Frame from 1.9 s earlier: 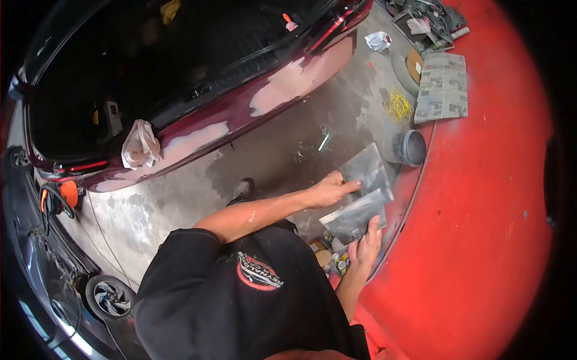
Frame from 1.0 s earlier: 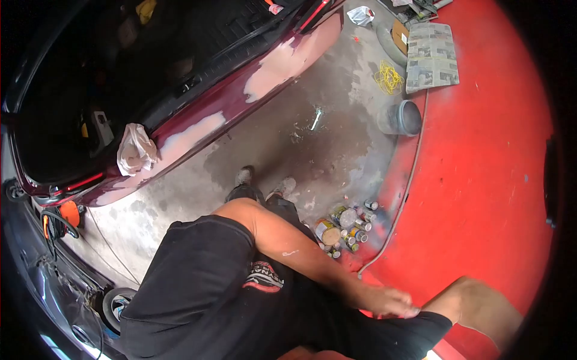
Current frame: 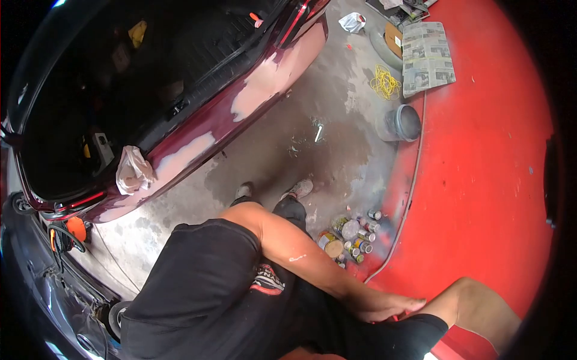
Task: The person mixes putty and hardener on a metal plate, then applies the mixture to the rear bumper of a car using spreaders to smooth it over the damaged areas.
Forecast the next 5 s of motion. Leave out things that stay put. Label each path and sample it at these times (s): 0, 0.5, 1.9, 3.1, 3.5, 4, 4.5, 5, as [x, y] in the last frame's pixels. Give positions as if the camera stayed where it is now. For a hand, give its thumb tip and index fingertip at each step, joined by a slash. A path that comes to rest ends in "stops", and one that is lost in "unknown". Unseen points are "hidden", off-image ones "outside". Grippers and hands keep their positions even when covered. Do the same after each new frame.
square metal mixing plate: hidden hidden [412, 9] outside outside outside outside outside
thin metal spreader plate: hidden hidden [422, 31] outside outside outside outside outside
left hand: [425, 296]/[416, 330] [470, 239]/[465, 261] [416, 15]/[414, 14] outside outside outside outside unknown

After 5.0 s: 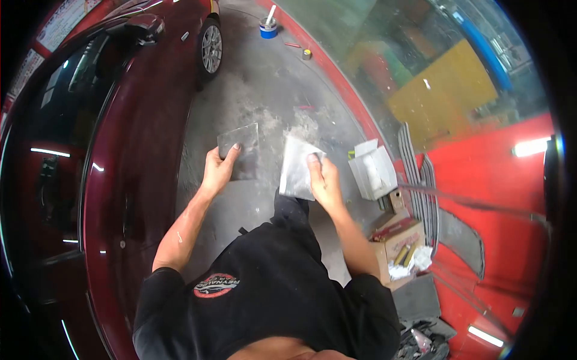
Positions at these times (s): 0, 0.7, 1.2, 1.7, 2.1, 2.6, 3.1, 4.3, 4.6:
square metal mixing plate: [239, 151] [256, 39] [240, 4] [241, 7] [253, 31] [248, 36] [250, 30] stops
thin metal spreader plate: [301, 168] [272, 25] outside [244, 3] [253, 29] [248, 32] [249, 23] [242, 26] [241, 28]
long putty-coated stirring stick: [270, 15] [270, 15] [270, 15] [270, 15] [270, 15] [266, 15] [278, 16] [280, 16] [282, 13]
left hand: [238, 145]/[241, 154] [248, 32]/[252, 38] [234, 1]/[239, 3] [237, 5]/[240, 7] [250, 30]/[251, 33] [246, 34]/[247, 37] [246, 28]/[249, 29] stops
right hand: [308, 159]/[308, 163] [281, 30]/[277, 24] outside [275, 5]/[275, 8] [274, 10]/[275, 12] [265, 13]/[267, 15] [280, 13]/[280, 14] [287, 13]/[287, 14] [293, 9]/[292, 11]

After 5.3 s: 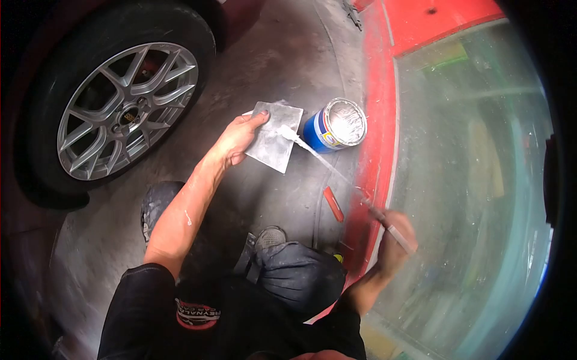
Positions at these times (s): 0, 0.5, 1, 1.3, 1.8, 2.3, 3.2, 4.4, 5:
square metal mixing plate: [273, 136] [272, 128] [271, 126] [260, 130] [249, 126] [267, 131] [274, 133] [213, 140] [210, 137]
thin metal spreader plate: [278, 103] [276, 92] [275, 87] [263, 85] [249, 88] [254, 98] [271, 95] [267, 41] outside
long putty-coated stirring stick: [350, 184] [348, 206] [409, 165] [373, 135] [385, 139] [406, 151] [371, 194] [376, 123] [376, 123]
left hand: [267, 112]/[277, 124] [261, 108]/[273, 118] [259, 108]/[274, 117] [245, 112]/[260, 124] [235, 107]/[252, 113] [258, 112]/[269, 118] [264, 116]/[276, 124] [195, 126]/[217, 130] [193, 124]/[213, 130]
right hand: [390, 227]/[389, 211] [369, 246]/[375, 230] [435, 191]/[431, 181] [379, 130]/[373, 129] [394, 136]/[388, 134] [448, 182]/[441, 169] [406, 258]/[408, 243] [289, 35]/[287, 29] outside

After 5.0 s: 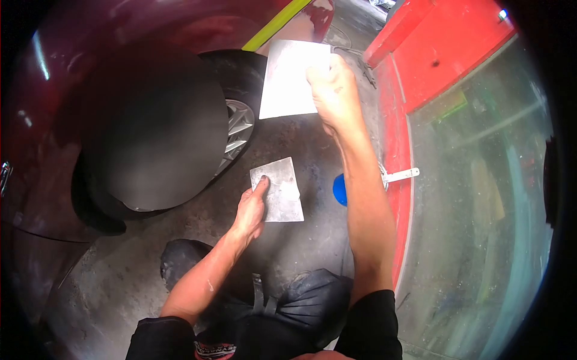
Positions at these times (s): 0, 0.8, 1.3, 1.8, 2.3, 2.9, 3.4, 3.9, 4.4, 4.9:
square metal mixing plate: [278, 190] [279, 190] [311, 207] [311, 209] [333, 218] [326, 216] [327, 215] [330, 227] [332, 232] [334, 233]
thin metal spreader plate: [294, 79] [250, 128] [341, 168] [337, 189] [347, 188] [340, 186] [344, 186] [348, 200] [350, 206] [351, 207]
red hardener tube: [359, 251] [359, 251] [359, 251] [359, 251] [357, 245] [368, 242] [366, 241] [359, 246] stops
left hand: [265, 178]/[280, 184] [267, 177]/[281, 181] [298, 192]/[312, 196] [310, 194]/[314, 196] [332, 206]/[330, 217] [325, 199]/[329, 208] [323, 200]/[327, 208] [329, 209]/[331, 219] [333, 215]/[334, 224] [334, 216]/[335, 226]
right hand: [310, 68]/[312, 64] [260, 106]/[261, 100] [366, 171]/[364, 172] [336, 263]/[334, 264] [361, 253]/[365, 249] [374, 237]/[369, 233] [378, 232]/[364, 227] [357, 239]/[352, 234] [353, 241]/[348, 238] [353, 239]/[348, 239]

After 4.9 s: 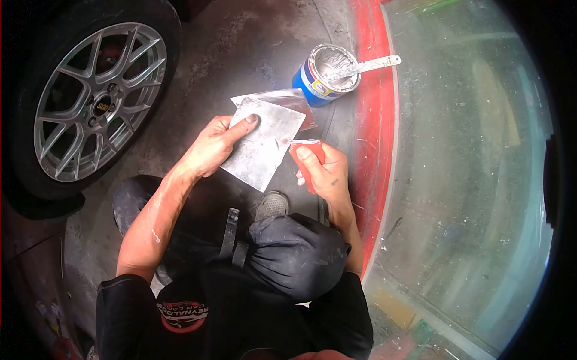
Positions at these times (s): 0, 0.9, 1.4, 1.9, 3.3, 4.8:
square metal mixing plate: [261, 143] [263, 146] [254, 134] [263, 146] [246, 118] [184, 114]
thin metal spreader plate: [282, 101] [286, 103] [274, 88] [284, 102] [255, 72] [211, 65]
red hardener tube: [307, 163] [306, 159] [318, 163] [310, 163] [410, 177] hidden
left hand: [255, 117]/[265, 133] [258, 121]/[268, 135] [244, 108]/[256, 123] [258, 124]/[267, 137] [236, 97]/[251, 103] [152, 93]/[180, 116]
right hand: [299, 149]/[293, 149] [296, 150]/[292, 151] [310, 154]/[307, 148] [299, 155]/[295, 158] [278, 309]/[286, 274] [232, 109]/[189, 82]

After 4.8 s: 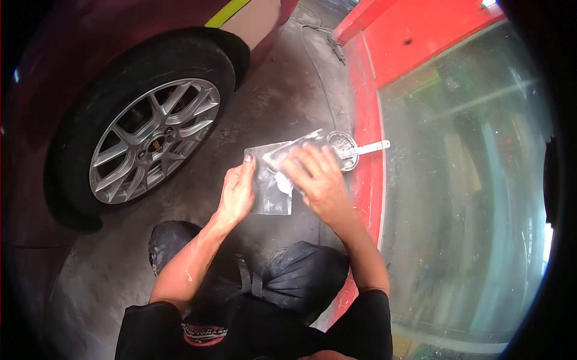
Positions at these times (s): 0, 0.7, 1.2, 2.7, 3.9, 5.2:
square metal mixing plate: [269, 179] [267, 159] [262, 156] [239, 146] [264, 163] [264, 166]
thin metal spreader plate: [299, 153] [319, 168] [320, 161] [299, 184] [302, 174] [302, 169]
left hand: [249, 158]/[261, 179] [230, 137]/[266, 139] [251, 147]/[260, 149] [227, 134]/[241, 132] [264, 156]/[272, 166] [260, 160]/[267, 155]
right hand: [305, 183]/[287, 161] [319, 197]/[324, 174] [327, 183]/[324, 159] [317, 204]/[296, 188] [319, 196]/[298, 173] [313, 194]/[298, 169]

